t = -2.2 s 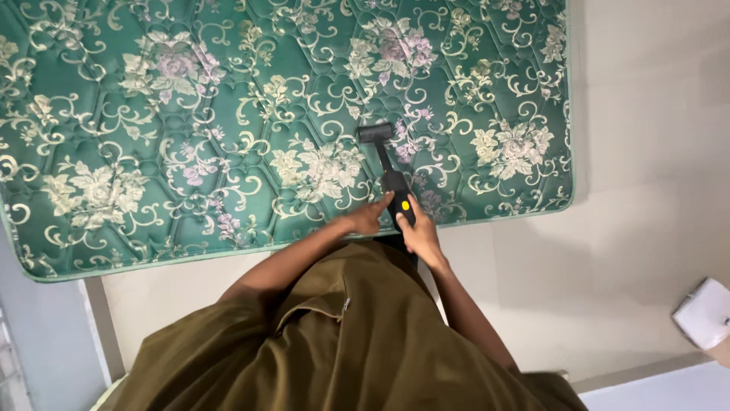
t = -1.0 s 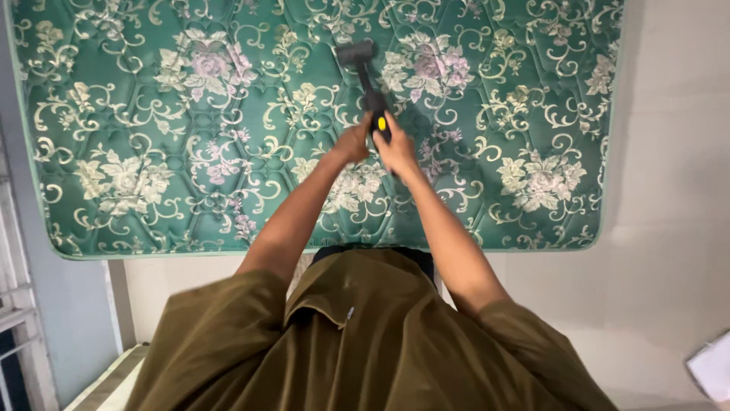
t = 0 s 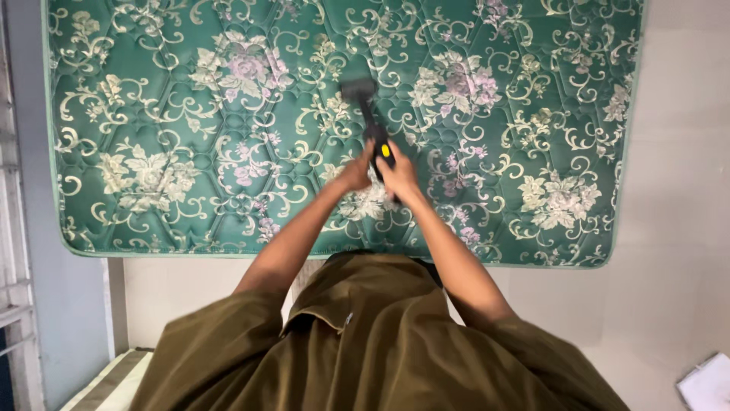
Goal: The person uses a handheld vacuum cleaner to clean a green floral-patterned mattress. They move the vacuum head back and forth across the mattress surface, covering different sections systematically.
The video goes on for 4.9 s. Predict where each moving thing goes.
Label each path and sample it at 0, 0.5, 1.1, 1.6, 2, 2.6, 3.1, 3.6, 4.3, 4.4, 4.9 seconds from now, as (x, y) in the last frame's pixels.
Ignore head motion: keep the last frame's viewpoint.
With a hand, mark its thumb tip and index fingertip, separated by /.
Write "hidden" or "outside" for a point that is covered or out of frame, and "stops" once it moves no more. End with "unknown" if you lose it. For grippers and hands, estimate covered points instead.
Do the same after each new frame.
black handheld vacuum cleaner: (375, 135) (356, 146) (354, 154) (304, 76) (308, 120) (319, 170) (326, 179) (303, 172) (271, 241) (260, 211) (239, 209)
left hand: (368, 177)/(372, 136) (349, 192)/(353, 154) (352, 203)/(356, 165) (319, 122)/(303, 85) (317, 166)/(308, 125) (328, 211)/(321, 174) (331, 219)/(329, 181) (318, 198)/(305, 167) (273, 271)/(277, 235) (264, 240)/(264, 203) (234, 251)/(250, 215)
right hand: (378, 157)/(388, 138) (365, 178)/(372, 156) (367, 188)/(372, 161) (308, 107)/(317, 83) (312, 147)/(318, 121) (326, 202)/(330, 175) (333, 212)/(338, 183) (309, 202)/(316, 175) (267, 276)/(282, 251) (256, 238)/(270, 215) (225, 250)/(245, 225)

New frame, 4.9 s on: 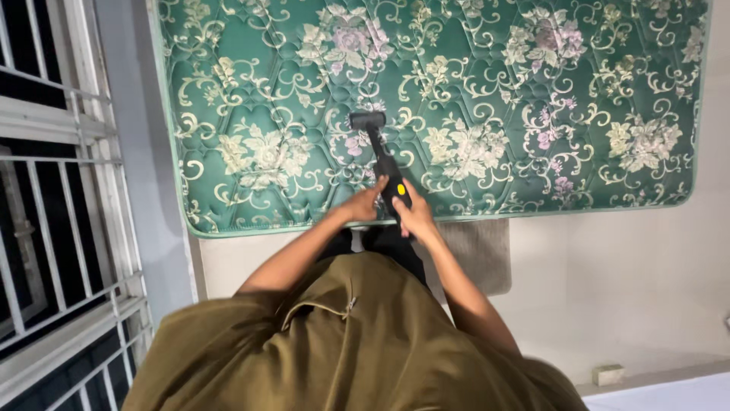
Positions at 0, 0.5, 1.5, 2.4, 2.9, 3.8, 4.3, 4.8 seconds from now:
black handheld vacuum cleaner: (387, 168) (380, 90) (387, 78) (365, 26) (360, 53) (348, 86) (366, 120) (353, 139)
left hand: (373, 212)/(385, 176) (372, 132)/(377, 98) (391, 129)/(393, 82) (365, 73)/(365, 34) (364, 98)/(357, 60) (355, 125)/(354, 85) (381, 160)/(372, 121) (364, 181)/(357, 145)
right hand: (394, 202)/(403, 179) (381, 122)/(392, 103) (399, 102)/(404, 82) (370, 57)/(378, 29) (364, 79)/(371, 47) (362, 107)/(363, 74) (387, 149)/(385, 122) (373, 167)/(369, 139)

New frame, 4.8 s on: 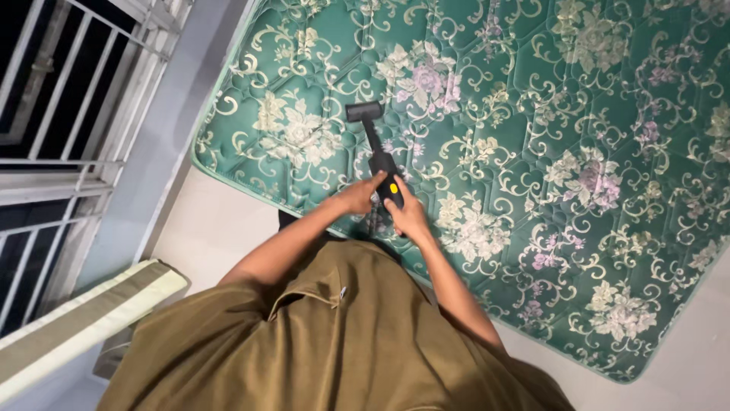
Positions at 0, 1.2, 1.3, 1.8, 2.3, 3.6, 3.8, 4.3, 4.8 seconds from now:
black handheld vacuum cleaner: (382, 166) (308, 61) (303, 88) (312, 63) (324, 10) (306, 48) (311, 71) (323, 129) (302, 204)
left hand: (369, 205)/(383, 172) (297, 111)/(318, 77) (284, 129)/(311, 101) (292, 105)/(321, 74) (309, 56)/(327, 21) (296, 92)/(310, 54) (296, 116)/(317, 81) (308, 164)/(329, 128) (295, 233)/(313, 203)
right hand: (385, 201)/(395, 175) (288, 79)/(302, 49) (290, 113)/(312, 95) (305, 106)/(326, 89) (307, 35)/(329, 18) (290, 74)/(310, 55) (293, 98)/(314, 78) (309, 157)/(328, 136) (289, 233)/(304, 210)

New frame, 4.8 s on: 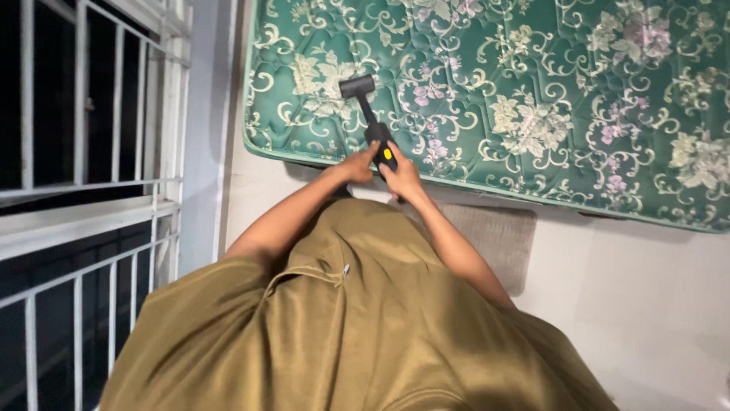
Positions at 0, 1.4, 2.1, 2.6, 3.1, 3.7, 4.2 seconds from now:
black handheld vacuum cleaner: (378, 135) (308, 79) (336, 105) (349, 170) (364, 192) (382, 197) (419, 146)
left hand: (375, 171)/(383, 136) (286, 130)/(311, 86) (315, 143)/(341, 111) (328, 198)/(355, 172) (342, 214)/(368, 191) (364, 223)/(384, 197) (394, 179)/(416, 149)
right hand: (378, 162)/(386, 134) (295, 101)/(313, 79) (326, 134)/(344, 116) (338, 199)/(356, 178) (354, 226)/(371, 205) (368, 224)/(389, 208) (406, 173)/(426, 156)

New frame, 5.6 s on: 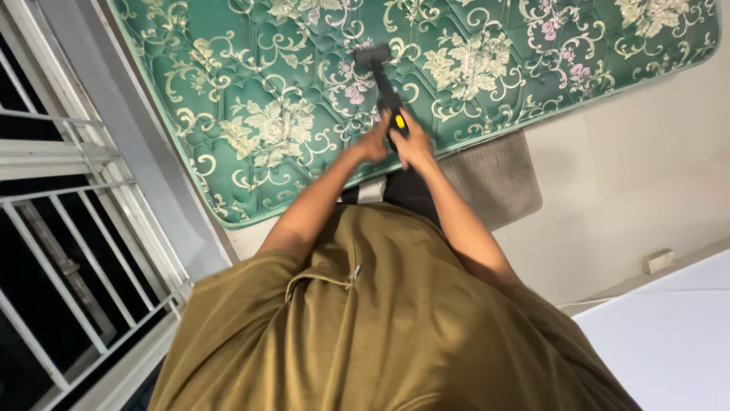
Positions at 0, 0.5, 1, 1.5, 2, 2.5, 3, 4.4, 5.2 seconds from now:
black handheld vacuum cleaner: (389, 103) (410, 95) (379, 25) outside (390, 34) (417, 16) outside outside outside
left hand: (386, 145)/(392, 101) (396, 146)/(408, 107) (381, 42)/(385, 59) (383, 7)/(377, 23) (382, 46)/(380, 67) (416, 26)/(411, 48) outside outside outside/(455, 17)
right hand: (392, 136)/(401, 112) (424, 122)/(428, 96) (402, 52)/(394, 46) (458, 34)/(446, 26) (463, 49)/(451, 43) (441, 25)/outside outside outside (459, 12)/outside

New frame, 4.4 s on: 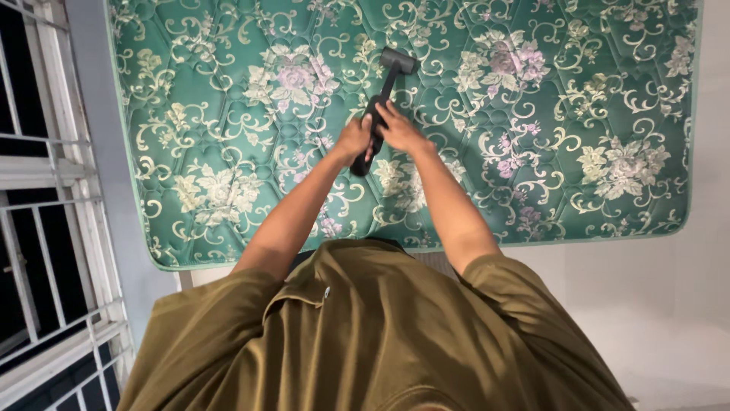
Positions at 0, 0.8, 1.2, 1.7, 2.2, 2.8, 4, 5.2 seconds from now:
black handheld vacuum cleaner: (378, 108) (387, 130) (397, 104) (391, 141) (395, 127) (390, 169) (470, 88) (435, 197)
left hand: (368, 115)/(370, 137) (382, 135)/(381, 157) (395, 119)/(388, 131) (387, 163)/(383, 170) (390, 134)/(390, 151) (386, 174)/(385, 191) (469, 97)/(468, 113) (437, 222)/(430, 223)
right hand: (376, 129)/(376, 103) (392, 150)/(388, 124) (396, 128)/(396, 101) (392, 173)/(393, 147) (396, 147)/(397, 126) (388, 186)/(394, 167) (469, 107)/(470, 85) (443, 223)/(440, 200)

